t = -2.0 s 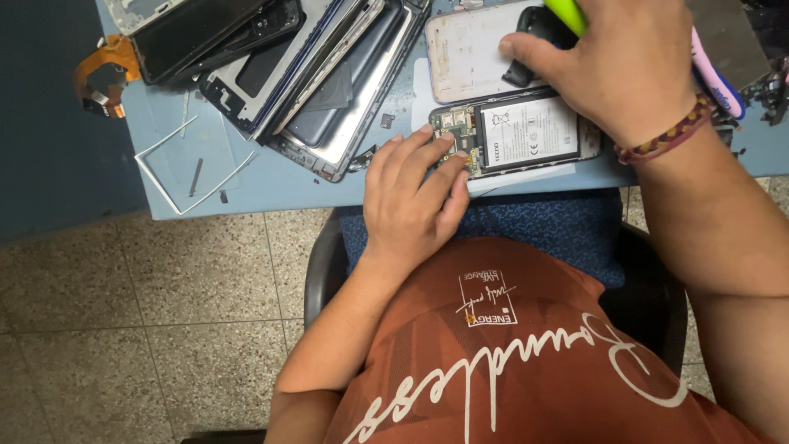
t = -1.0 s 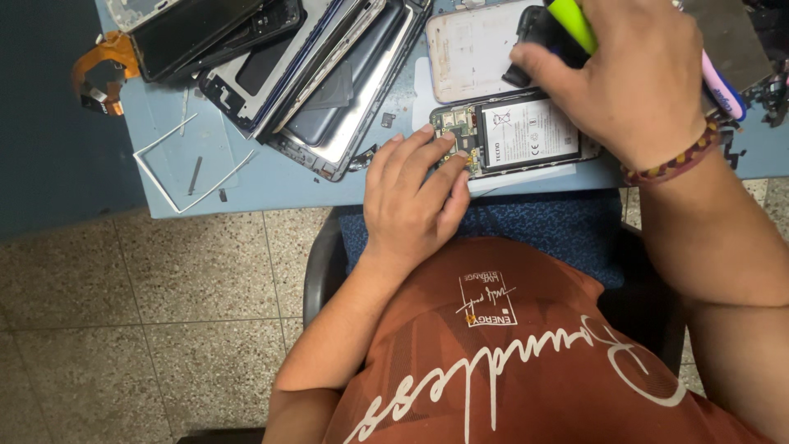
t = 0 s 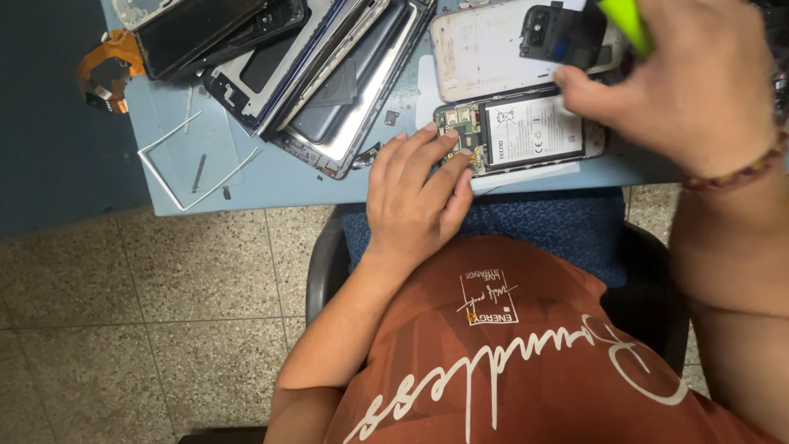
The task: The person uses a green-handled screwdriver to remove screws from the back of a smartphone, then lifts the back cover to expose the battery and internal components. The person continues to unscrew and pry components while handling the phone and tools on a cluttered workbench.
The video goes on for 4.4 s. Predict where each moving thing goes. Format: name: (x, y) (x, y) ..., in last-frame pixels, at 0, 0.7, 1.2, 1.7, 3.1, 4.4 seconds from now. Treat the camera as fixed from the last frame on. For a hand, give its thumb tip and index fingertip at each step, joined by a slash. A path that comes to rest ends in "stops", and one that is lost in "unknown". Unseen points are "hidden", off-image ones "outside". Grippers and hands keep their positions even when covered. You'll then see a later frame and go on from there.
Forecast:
green-handled screwdriver: (626, 22) (626, 108) (627, 118) (650, 138) (686, 149) (613, 99)
narrow black speaker cover: (594, 136) (594, 136) (594, 136) (594, 136) (631, 89) (536, 127)
left hand: (466, 170)/(464, 153) (465, 171)/(463, 154) (463, 173)/(462, 156) (499, 187)/(499, 151) (487, 181)/(488, 158) (516, 172)/(508, 123)
right hand: (574, 80)/(626, 16) (592, 163)/(621, 75) (592, 168)/(619, 81) (593, 175)/(625, 105) (650, 131)/(659, 118) (577, 109)/(565, 112)

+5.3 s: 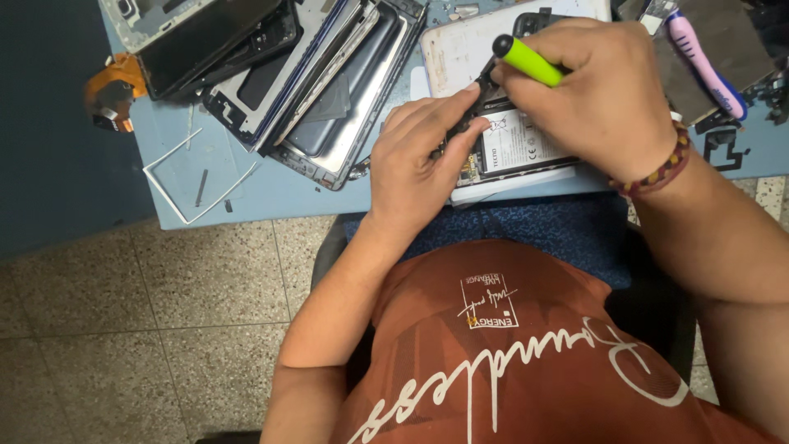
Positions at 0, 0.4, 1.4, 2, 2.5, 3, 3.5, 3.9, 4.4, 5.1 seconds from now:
green-handled screwdriver: (530, 62) (517, 52) (529, 44) (512, 50) (539, 23) (522, 51) (521, 44) (538, 24) (555, 85) (556, 138)
narrow black speaker cover: (473, 101) (472, 95) (470, 86) (474, 89) (473, 84) (470, 91) (473, 86) (476, 84) (478, 111) (496, 135)
left hand: (483, 130)/(473, 90) (481, 130)/(473, 95) (473, 121)/(460, 87) (476, 127)/(470, 93) (472, 120)/(460, 87) (473, 124)/(462, 91) (473, 127)/(466, 94) (472, 122)/(463, 90) (455, 130)/(457, 94) (461, 148)/(474, 133)
right hand: (514, 75)/(511, 63) (507, 74)/(511, 64) (527, 60)/(521, 43) (506, 70)/(514, 54) (543, 42)/(541, 31) (513, 68)/(516, 47) (503, 69)/(521, 58) (530, 55)/(532, 44) (520, 111)/(523, 84) (534, 151)/(525, 127)

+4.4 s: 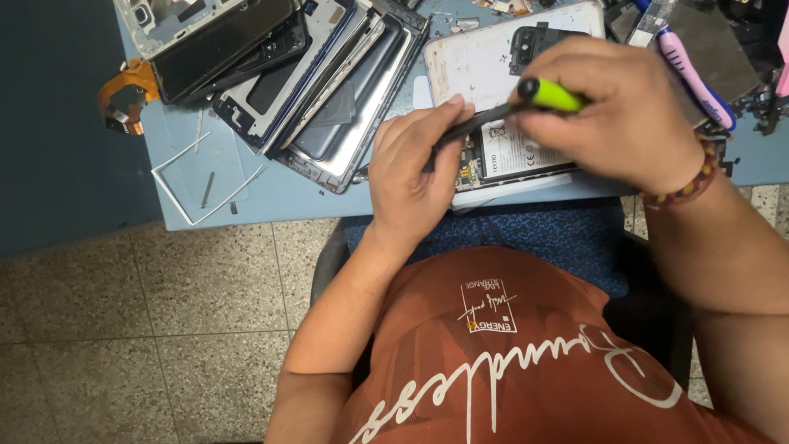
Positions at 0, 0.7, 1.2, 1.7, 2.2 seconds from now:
green-handled screwdriver: (552, 95) (553, 146) (556, 147) (592, 180) (651, 162)
narrow black speaker cover: (478, 120) (496, 143) (498, 146) (526, 205) (568, 166)
left hand: (456, 137)/(459, 102) (462, 155)/(474, 140) (468, 151)/(479, 142) (501, 196)/(515, 182) (528, 187)/(534, 146)
right hand: (519, 119)/(522, 94) (532, 158)/(523, 135) (543, 151)/(529, 134) (548, 216)/(549, 196) (594, 191)/(598, 168)

